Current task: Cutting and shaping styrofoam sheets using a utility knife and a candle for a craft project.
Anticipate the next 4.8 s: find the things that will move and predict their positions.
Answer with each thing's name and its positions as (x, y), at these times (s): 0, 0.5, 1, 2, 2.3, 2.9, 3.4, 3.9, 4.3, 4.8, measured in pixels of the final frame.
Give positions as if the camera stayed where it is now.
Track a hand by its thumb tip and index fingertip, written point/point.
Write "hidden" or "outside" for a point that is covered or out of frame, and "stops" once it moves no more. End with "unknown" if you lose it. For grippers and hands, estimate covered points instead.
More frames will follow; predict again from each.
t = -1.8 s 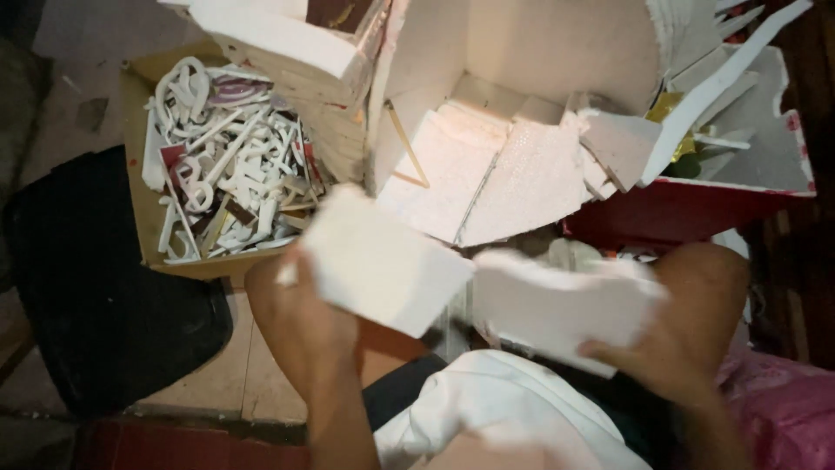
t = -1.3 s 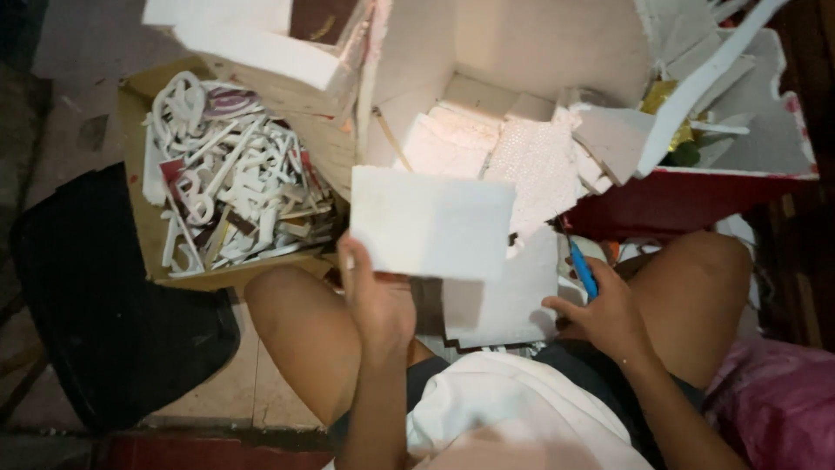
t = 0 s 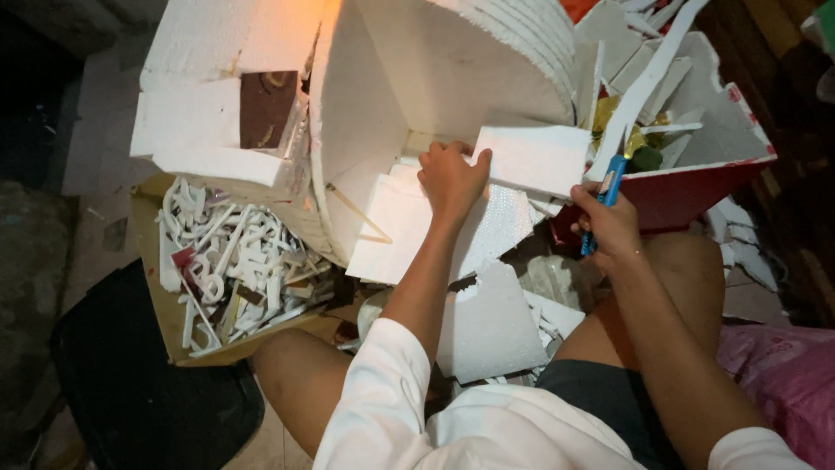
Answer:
blue utility knife: (604, 200) (608, 202) (606, 206) (628, 227) (618, 224) (614, 229) (610, 232) (608, 231) (604, 230) (600, 232)
left hand: (490, 153)/(470, 156) (493, 157)/(476, 144) (574, 191)/(565, 149) (556, 202)/(574, 155) (564, 202)/(579, 159) (563, 205)/(579, 160) (574, 197)/(577, 158) stops
right hand: (577, 187)/(585, 188) (581, 188)/(588, 189) (583, 191)/(590, 191) (610, 217)/(610, 209) (601, 217)/(600, 210) (598, 220)/(594, 215) (601, 219)/(590, 217) stops

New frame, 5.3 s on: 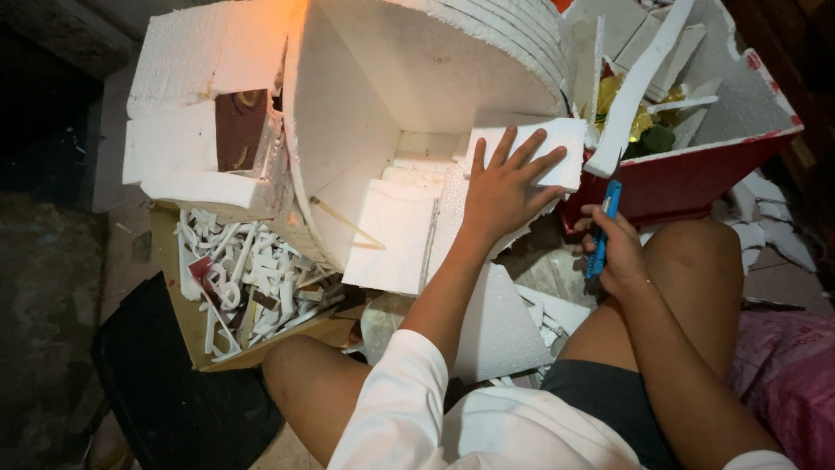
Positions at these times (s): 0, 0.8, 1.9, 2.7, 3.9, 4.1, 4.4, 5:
blue utility knife: (604, 225) (642, 228) (614, 177) (615, 180) (612, 187) (615, 184) (616, 189) (546, 322)
left hand: (565, 191)/(564, 149) (557, 206)/(560, 130) (495, 178)/(474, 143) (488, 167)/(475, 153) (510, 193)/(491, 128) (519, 196)/(526, 151) (516, 193)/(526, 154) (502, 177)/(529, 157)
right hand: (598, 207)/(586, 209) (669, 212)/(637, 203) (583, 176)/(594, 170) (579, 174)/(595, 164) (583, 166)/(594, 165) (584, 166)/(595, 164) (590, 166)/(599, 168) (538, 329)/(538, 300)

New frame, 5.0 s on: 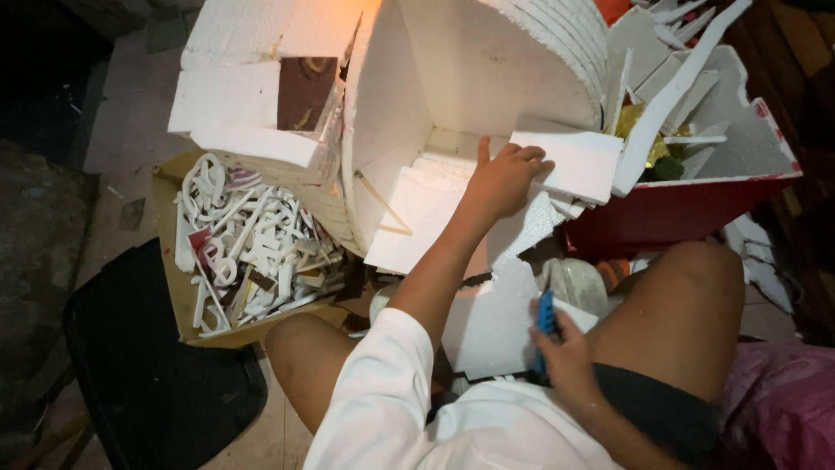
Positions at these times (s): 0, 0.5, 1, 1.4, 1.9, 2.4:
blue utility knife: (544, 326) (543, 332) (575, 284) (565, 289) (551, 305) (548, 311)
left hand: (521, 182)/(548, 167) (522, 177)/(556, 161) (512, 205)/(530, 176) (517, 273)/(516, 240) (526, 353)/(528, 323) (531, 373)/(534, 347)
right hand: (537, 332)/(538, 305) (539, 332)/(554, 312) (579, 284)/(586, 276) (565, 287)/(571, 278) (558, 303)/(564, 289) (557, 313)/(561, 292)

